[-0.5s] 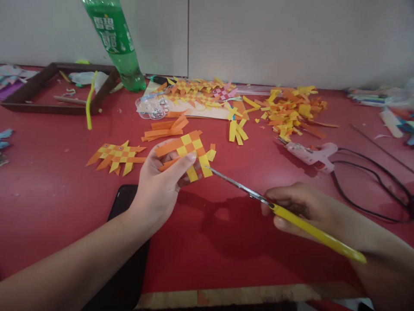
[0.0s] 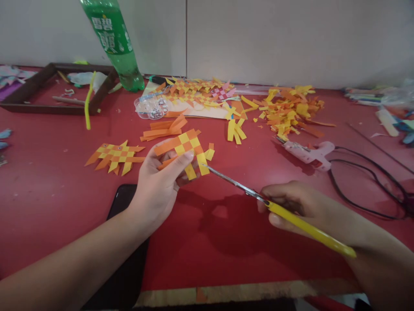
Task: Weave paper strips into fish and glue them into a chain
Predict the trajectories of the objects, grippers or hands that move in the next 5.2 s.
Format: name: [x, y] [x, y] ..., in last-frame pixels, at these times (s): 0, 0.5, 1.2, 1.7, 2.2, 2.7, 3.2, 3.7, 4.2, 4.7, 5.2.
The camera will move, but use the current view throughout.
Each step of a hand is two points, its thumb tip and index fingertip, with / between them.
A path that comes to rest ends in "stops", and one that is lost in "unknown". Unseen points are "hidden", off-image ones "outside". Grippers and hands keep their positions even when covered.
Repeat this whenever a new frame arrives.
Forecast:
scissors with yellow and red handles: [265, 201] [268, 200] [265, 199] [263, 200] [263, 200] [263, 200] [264, 200] [264, 199] [264, 199] [265, 198] [271, 185]
right hand: [260, 223]/[266, 219] [265, 225]/[267, 216] [262, 221]/[266, 217] [258, 221]/[265, 219] [257, 219]/[272, 219] [259, 219]/[275, 217] [258, 220]/[276, 218] [260, 222]/[276, 217] [258, 221]/[279, 215] [258, 219]/[275, 214] [260, 205]/[288, 204]

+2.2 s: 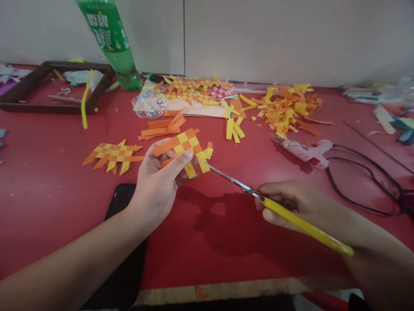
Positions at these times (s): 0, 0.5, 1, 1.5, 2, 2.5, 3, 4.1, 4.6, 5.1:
small orange and yellow woven paper fish: [184, 148] [186, 149] [186, 148] [186, 148] [188, 148] [189, 149] [188, 144] [178, 145] [178, 152] [185, 157]
scissors with yellow and red handles: [261, 198] [261, 198] [262, 198] [262, 197] [262, 197] [263, 196] [269, 183] [275, 179] [274, 186] [272, 193]
left hand: [193, 150]/[173, 148] [194, 150]/[176, 149] [194, 152]/[177, 153] [194, 152]/[177, 154] [194, 153]/[177, 153] [196, 153]/[180, 156] [187, 149]/[177, 149] [194, 151]/[183, 153] [196, 156]/[187, 163] [203, 162]/[197, 154]
right hand: [256, 217]/[270, 217] [257, 217]/[273, 215] [257, 218]/[275, 215] [258, 220]/[274, 215] [256, 219]/[277, 213] [256, 217]/[273, 212] [259, 203]/[286, 202] [267, 199]/[279, 199] unknown

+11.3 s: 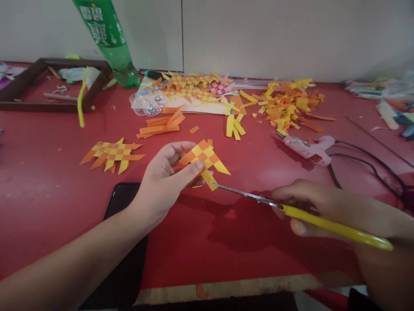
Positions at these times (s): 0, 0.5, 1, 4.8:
small orange and yellow woven paper fish: [202, 158] [203, 158] [202, 159] [201, 173]
scissors with yellow and red handles: hidden hidden [275, 206] [276, 191]
left hand: [203, 160]/[193, 148] [204, 161]/[194, 149] [205, 161]/[193, 150] [209, 166]/[194, 172]

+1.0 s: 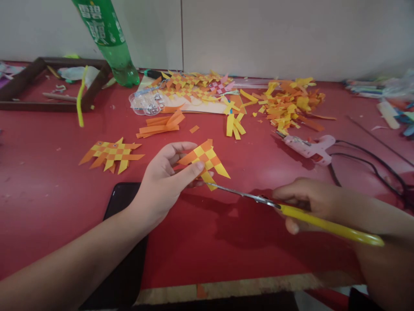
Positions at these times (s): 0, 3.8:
small orange and yellow woven paper fish: [202, 159] [201, 173]
scissors with yellow and red handles: [276, 206] [276, 190]
left hand: [205, 161]/[193, 149] [209, 166]/[194, 172]
right hand: [275, 223]/[279, 223] [292, 211]/[283, 213]

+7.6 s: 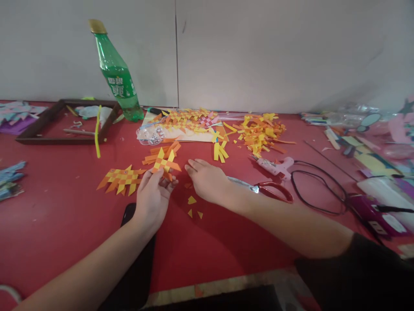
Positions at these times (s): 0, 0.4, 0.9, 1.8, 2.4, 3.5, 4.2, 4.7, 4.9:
small orange and yellow woven paper fish: [166, 164] [166, 164] [168, 165] [169, 166] [169, 165] [174, 166] stops
small bunch of yellow and orange paper offcuts: [192, 198] [194, 196] [191, 204] [194, 205] [191, 204] [200, 214] [201, 211] hidden hidden
left hand: [167, 169]/[158, 175] [166, 168]/[160, 175] [168, 169]/[162, 175] [167, 169]/[162, 175] [168, 170]/[163, 177] [177, 171]/[168, 173] stops
right hand: [194, 179]/[185, 167] [204, 194]/[194, 184] [187, 234]/[180, 190] [191, 202]/[187, 201] [197, 206]/[191, 212] [202, 220]/[196, 216] [198, 218]/[196, 216] [199, 215]/[200, 220] [199, 216]/[199, 215]

